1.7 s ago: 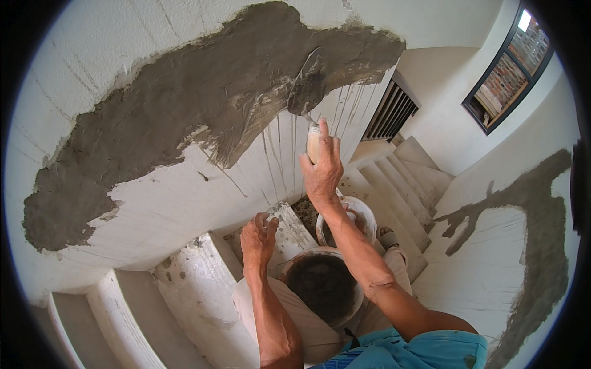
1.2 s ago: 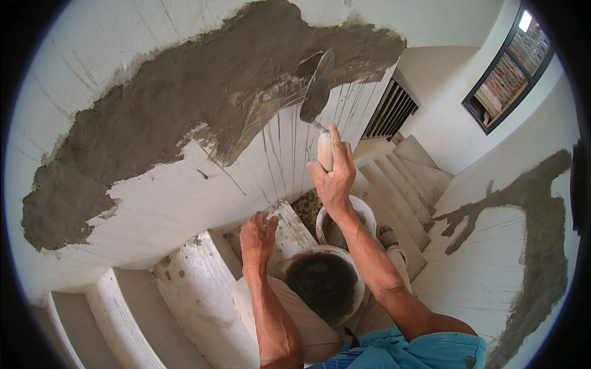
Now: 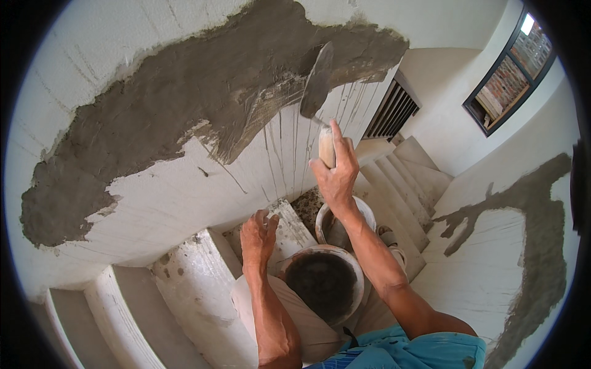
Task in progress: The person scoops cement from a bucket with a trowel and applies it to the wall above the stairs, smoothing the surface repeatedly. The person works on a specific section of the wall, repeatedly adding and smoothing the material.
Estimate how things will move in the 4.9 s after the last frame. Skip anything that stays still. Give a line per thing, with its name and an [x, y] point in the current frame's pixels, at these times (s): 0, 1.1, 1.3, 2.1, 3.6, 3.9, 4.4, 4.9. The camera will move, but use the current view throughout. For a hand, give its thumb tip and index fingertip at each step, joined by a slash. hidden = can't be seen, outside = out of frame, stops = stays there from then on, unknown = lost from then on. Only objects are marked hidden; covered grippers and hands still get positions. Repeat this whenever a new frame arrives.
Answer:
steel trowel with wooden handle: [313, 100] [318, 95] [297, 103] [269, 134] [266, 137] [274, 137] [277, 142] [271, 123]
left hand: [275, 217]/[267, 213] [275, 217]/[266, 214] [275, 217]/[267, 214] [275, 217]/[267, 214] [224, 217]/[219, 204] [206, 226]/[198, 212] [203, 229]/[195, 212] [209, 225]/[203, 210]
right hand: [321, 159]/[334, 121] [321, 154]/[334, 117] [312, 157]/[320, 119] [297, 183]/[298, 149] [293, 186]/[291, 154] [296, 187]/[298, 153] [300, 192]/[302, 157] [302, 175]/[301, 137]

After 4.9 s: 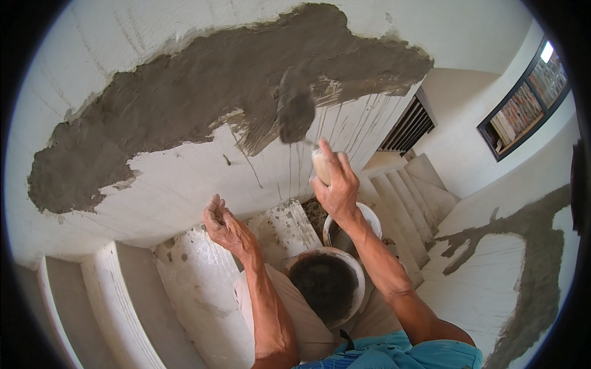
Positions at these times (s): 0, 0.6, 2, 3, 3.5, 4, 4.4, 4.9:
steel trowel with wooden handle: [296, 122] [294, 124] [317, 91] [319, 97] [320, 100] [322, 101] [297, 117] [275, 113]
right hand: [320, 176]/[324, 139] [323, 176]/[324, 140] [326, 152]/[339, 114] [329, 161]/[341, 119] [333, 165]/[343, 120] [332, 167]/[344, 120] [319, 176]/[327, 132] [300, 173]/[302, 135]

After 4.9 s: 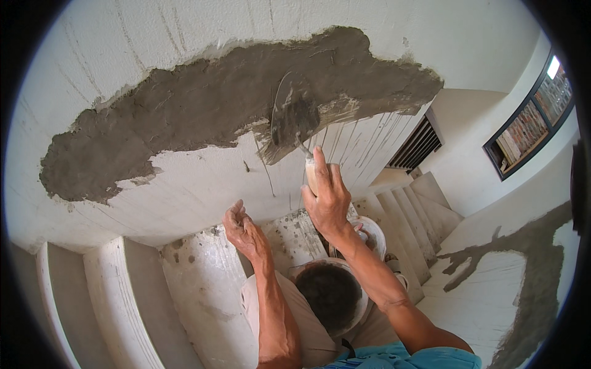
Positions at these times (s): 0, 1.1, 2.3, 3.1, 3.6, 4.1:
steel trowel with wooden handle: [295, 125] [283, 140] [342, 113] [318, 128] [301, 139] [297, 138]
right hand: [315, 184]/[320, 147] [320, 194]/[321, 152] [344, 174]/[360, 135] [337, 187]/[346, 148] [330, 194]/[330, 157] [333, 191]/[330, 153]

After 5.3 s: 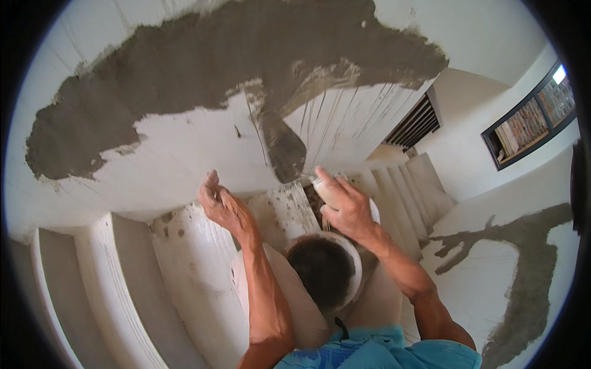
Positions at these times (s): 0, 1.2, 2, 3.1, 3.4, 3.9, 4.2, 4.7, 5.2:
steel trowel with wooden handle: [288, 161] [328, 273] [332, 265] [348, 266] [353, 250] [381, 205] [391, 158] [368, 134] [347, 118]
left hand: [218, 193]/[213, 173] [232, 180]/[226, 168] [230, 183]/[229, 168] [234, 181]/[232, 170] [233, 180]/[234, 171] [232, 187]/[232, 175] [236, 183]/[236, 173] stops
right hand: [328, 204]/[321, 169] [344, 281]/[335, 278] [344, 265]/[335, 268] [378, 290]/[363, 281] [367, 277]/[365, 259] [372, 244]/[359, 238] [379, 205]/[363, 194] [355, 188]/[343, 172] [340, 174]/[329, 158]

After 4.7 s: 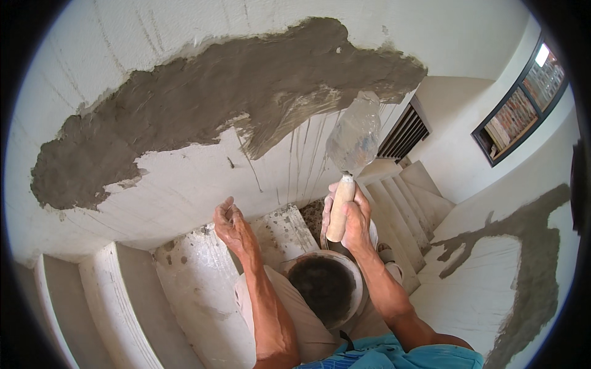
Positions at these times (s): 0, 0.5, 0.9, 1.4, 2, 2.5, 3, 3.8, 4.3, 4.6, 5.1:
steel trowel with wooden handle: [352, 149] [330, 137] [332, 115] [324, 103] [336, 105] [317, 113] [300, 117] [313, 110] [291, 128] [340, 96] [340, 92]
right hand: [344, 203]/[332, 188] [329, 190]/[318, 177] [328, 171]/[320, 159] [325, 155]/[331, 151] [339, 159]/[343, 150] [328, 163]/[334, 151] [325, 166]/[330, 151] [327, 164]/[336, 146] [322, 171]/[328, 152] [345, 148]/[350, 139] [347, 147]/[356, 129]

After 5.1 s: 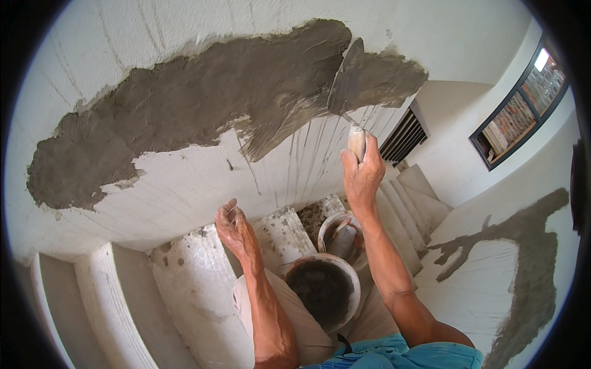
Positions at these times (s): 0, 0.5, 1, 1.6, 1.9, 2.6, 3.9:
steel trowel with wooden handle: [343, 98] [326, 122] [313, 118] [297, 132] [325, 98] [316, 117] [310, 130]
right hand: [348, 153]/[358, 135] [343, 169]/[352, 150] [344, 165]/[350, 142] [335, 173]/[337, 147] [343, 155]/[349, 132] [337, 164]/[343, 143] [340, 174]/[344, 149]

